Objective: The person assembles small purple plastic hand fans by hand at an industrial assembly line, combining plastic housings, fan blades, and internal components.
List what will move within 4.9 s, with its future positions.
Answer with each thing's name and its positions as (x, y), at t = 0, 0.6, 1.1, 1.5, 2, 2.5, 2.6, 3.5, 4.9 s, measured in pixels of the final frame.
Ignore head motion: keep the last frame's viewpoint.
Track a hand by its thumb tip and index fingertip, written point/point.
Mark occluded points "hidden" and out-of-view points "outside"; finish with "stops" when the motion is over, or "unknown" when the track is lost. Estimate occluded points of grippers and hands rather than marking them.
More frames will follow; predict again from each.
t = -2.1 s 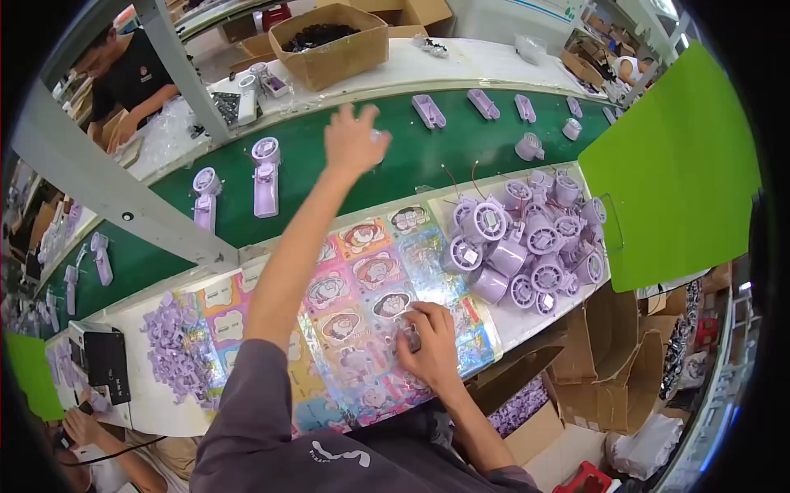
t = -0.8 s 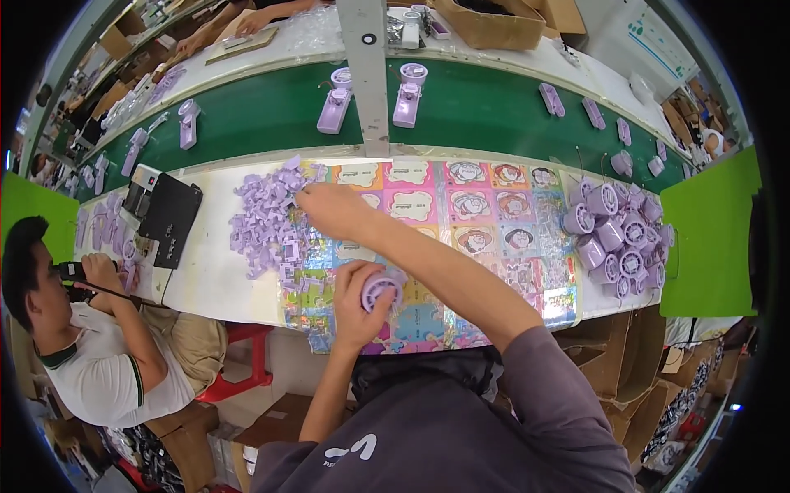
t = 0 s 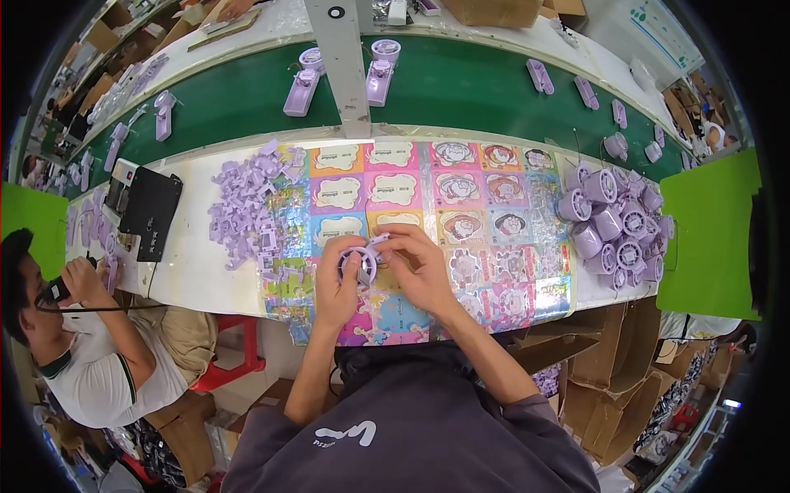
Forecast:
purple round fan head: (358, 265) (366, 290) (403, 294) (460, 256) (520, 229) (521, 237) (534, 243) (505, 266) (426, 69)
small purple hinge bracket: (379, 242) (381, 262) (428, 269) (486, 227) (519, 202) (521, 205) (538, 212) (486, 253) (419, 82)
purple fan handle shell: (539, 75) (539, 75) (539, 75) (539, 75) (539, 75) (522, 96) (528, 123) (457, 244) (407, 98)
left hand: (355, 254)/(360, 243) (362, 270)/(365, 256) (407, 271)/(404, 269) (445, 231)/(453, 214) (496, 97)/(519, 81) (508, 112)/(506, 87) (513, 143)/(507, 112) (444, 263)/(454, 221) (414, 86)/(395, 86)
right hand: (385, 256)/(376, 246) (383, 268)/(379, 251) (417, 280)/(414, 257) (438, 275)/(464, 244) (495, 242)/(518, 221) (494, 245)/(527, 218) (505, 245)/(540, 226) (500, 287)/(501, 233) (495, 252)/(500, 240)

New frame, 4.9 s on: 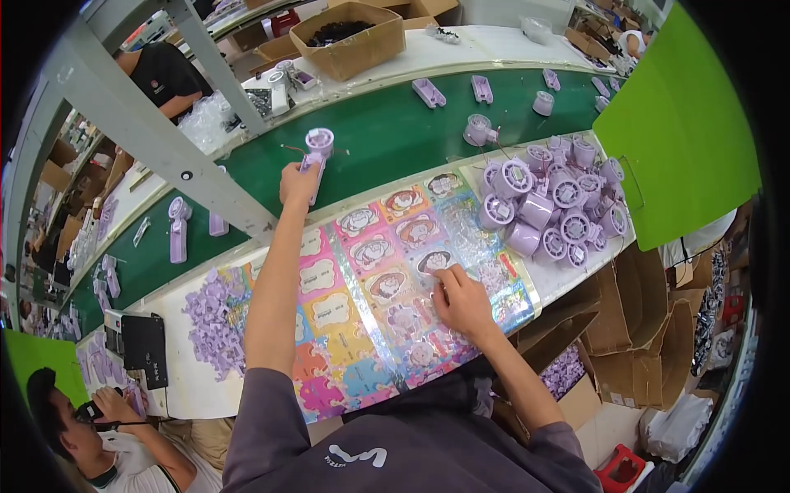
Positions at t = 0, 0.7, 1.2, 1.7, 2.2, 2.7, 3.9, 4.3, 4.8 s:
purple round fan head: (320, 142) (247, 157) stops
small purple hinge bracket: (315, 160) (244, 171) stops
purple fan handle shell: (310, 180) (244, 180) stops
purple round fan head: (478, 129) (478, 129) (478, 129) (478, 129) (478, 129) (478, 129) (398, 170) (379, 184) (355, 202)
small purple hinge bracket: hidden hidden hidden hidden hidden hidden hidden (286, 205) (370, 177)
purple fan handle shell: (428, 92) (428, 92) (428, 92) (428, 92) (366, 136) (390, 221) stops
purple fan handle shell: (481, 89) (481, 89) (481, 89) (446, 90) (371, 153) (390, 252) stops
left hand: (316, 162)/(303, 168) (380, 195)/(378, 195) (381, 200)/(378, 202) (375, 201)/(373, 202) (332, 180)/(335, 183) (345, 176)/(348, 178) (382, 174)/(354, 153) (378, 179)/(348, 162) (370, 186)/(345, 170)
right hand: (438, 287)/(436, 275) (440, 291)/(437, 276) (439, 114)/(429, 113) (434, 86)/(449, 92) (385, 146)/(392, 142) (421, 159)/(427, 143) (252, 305)/(251, 299) (298, 217)/(292, 183) (378, 172)/(376, 169)

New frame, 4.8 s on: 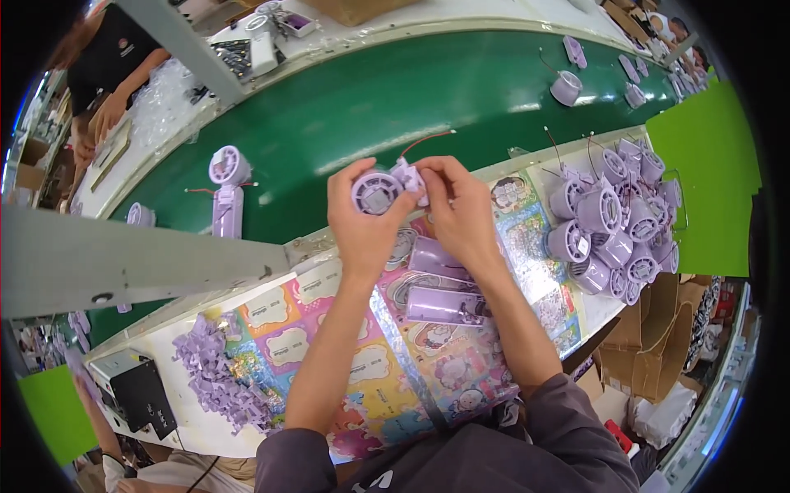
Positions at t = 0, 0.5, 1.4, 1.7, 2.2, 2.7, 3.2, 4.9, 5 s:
purple round fan head: (375, 195) (373, 197) (378, 209) (380, 209) (386, 225) (485, 157) (465, 172) (419, 195) (421, 194)
small purple hinge bracket: (411, 180) (415, 168) (409, 191) (411, 194) (409, 188) (515, 124) (470, 156) (380, 201) (381, 202)
purple fan handle shell: (438, 259) (438, 259) (438, 259) (438, 259) (438, 259) (438, 259) (377, 199) (357, 210) (359, 211)
left hand: (410, 192)/(372, 165) (413, 190)/(370, 168) (398, 197)/(392, 185) (399, 198)/(400, 189) (390, 191)/(396, 186) (429, 251)/(441, 186) (358, 209)/(362, 189) (381, 224)/(369, 188) (382, 223)/(371, 187)
right hand: (424, 175)/(419, 167) (431, 177)/(430, 151) (415, 204)/(417, 188) (414, 207)/(412, 181) (412, 209)/(409, 190) (491, 154)/(487, 115) (444, 196)/(480, 129) (433, 214)/(402, 165) (433, 213)/(403, 165)

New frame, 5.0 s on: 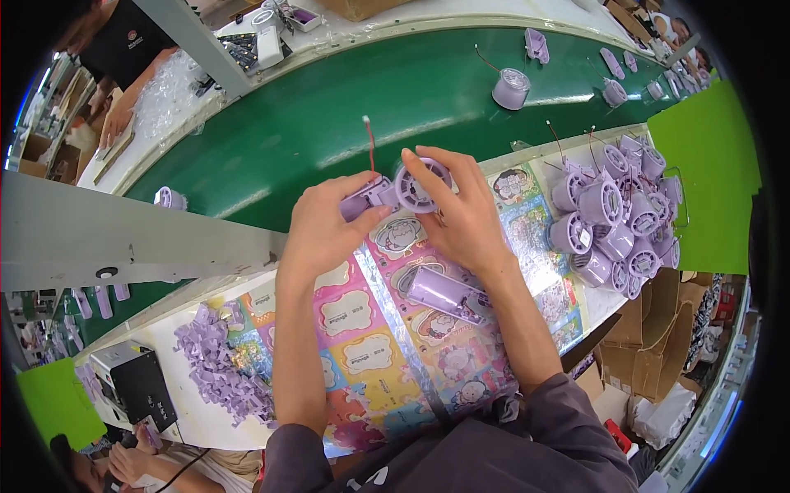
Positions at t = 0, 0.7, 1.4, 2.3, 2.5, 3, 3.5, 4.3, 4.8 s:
purple round fan head: (422, 185) (426, 158) (281, 128) (259, 137) stops
small purple hinge bracket: (384, 192) (398, 182) (297, 153) (281, 159) stops
purple fan handle shell: (362, 201) (378, 194) (316, 180) (288, 191) stops
purple fan handle shell: (448, 296) (448, 296) (448, 296) (448, 296) (463, 296) (464, 277) (473, 285) (464, 285) (459, 287)
purple round fan head: hidden hidden hidden hidden (653, 254) (548, 343) (538, 330) (546, 311) (538, 308)
left hand: (385, 213)/(373, 178) (387, 186)/(378, 171) (299, 164)/(278, 145) (378, 217)/(386, 165) (443, 304)/(474, 258) (439, 301)/(465, 247) (470, 312)/(491, 262) (480, 286)/(495, 254) (481, 279)/(496, 251)
right hand: (434, 204)/(405, 155) (440, 185)/(429, 132) (415, 207)/(409, 183) (551, 180)/(571, 164) (584, 190)/(625, 174) (541, 332)/(537, 299) (535, 322)/(498, 309) (540, 306)/(504, 291) (540, 301)/(503, 280)

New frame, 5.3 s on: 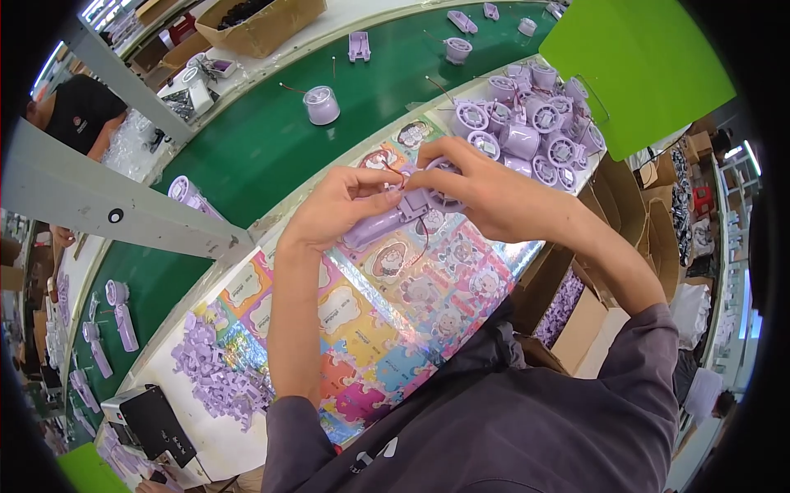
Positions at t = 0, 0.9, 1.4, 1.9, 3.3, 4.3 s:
purple fan handle shell: (377, 223) (404, 191) (377, 182) (269, 190) (156, 307) (156, 307)
purple round fan head: (443, 185) (453, 177) (411, 149) (251, 137) (130, 291) (130, 291)
purple round fan head: (321, 105) (321, 105) (321, 105) (321, 105) (312, 413) (330, 387)
left hand: (401, 199)/(408, 182) (414, 206)/(411, 175) (389, 188)/(387, 163) (265, 163)/(256, 161) (334, 346)/(313, 340) (326, 327)/(315, 322)
right hand: (468, 203)/(411, 185) (467, 192)/(421, 167) (429, 166)/(397, 131) (382, 199)/(385, 175) (272, 331)/(256, 325) (342, 311)/(348, 300)

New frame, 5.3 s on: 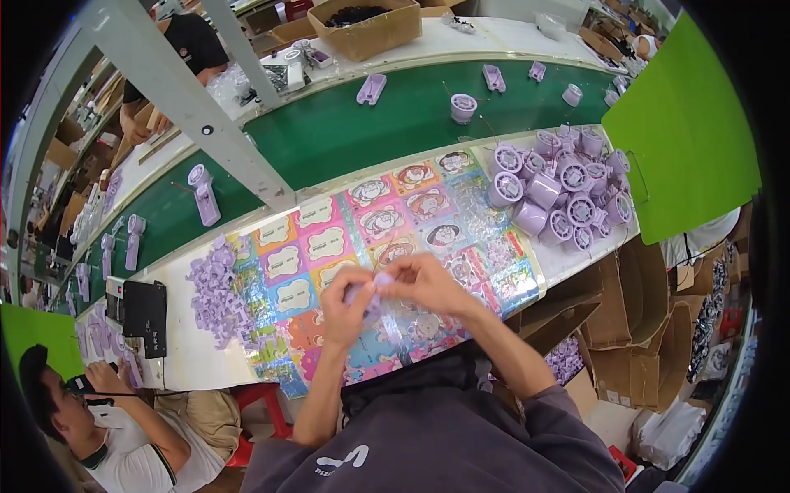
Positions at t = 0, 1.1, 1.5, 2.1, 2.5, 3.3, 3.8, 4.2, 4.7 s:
purple round fan head: (363, 299) (419, 251) (403, 263) (435, 282) (440, 286) (423, 284) (428, 271) (431, 270) (434, 284)
small purple hinge bracket: (383, 282) (433, 241) (398, 244) (406, 283) (406, 288) (398, 289) (399, 282) (403, 284) (404, 292)
purple fan handle shell: (370, 89) (387, 133) (331, 249) (356, 286) (363, 292) (375, 296) (375, 285) (378, 293) (377, 297)
left hand: (370, 282)/(369, 279) (372, 168)/(355, 136) (356, 289)/(312, 260) (347, 305)/(353, 270) (364, 313)/(361, 278) (386, 311)/(386, 272) (388, 281)/(389, 265) (392, 276)/(396, 269) (393, 292)/(391, 274)
right hand: (382, 287)/(380, 280) (425, 257)/(437, 227) (396, 285)/(395, 250) (436, 302)/(421, 276) (440, 307)/(419, 285) (435, 304)/(405, 288) (439, 288)/(403, 275) (441, 290)/(407, 272) (443, 302)/(411, 287)

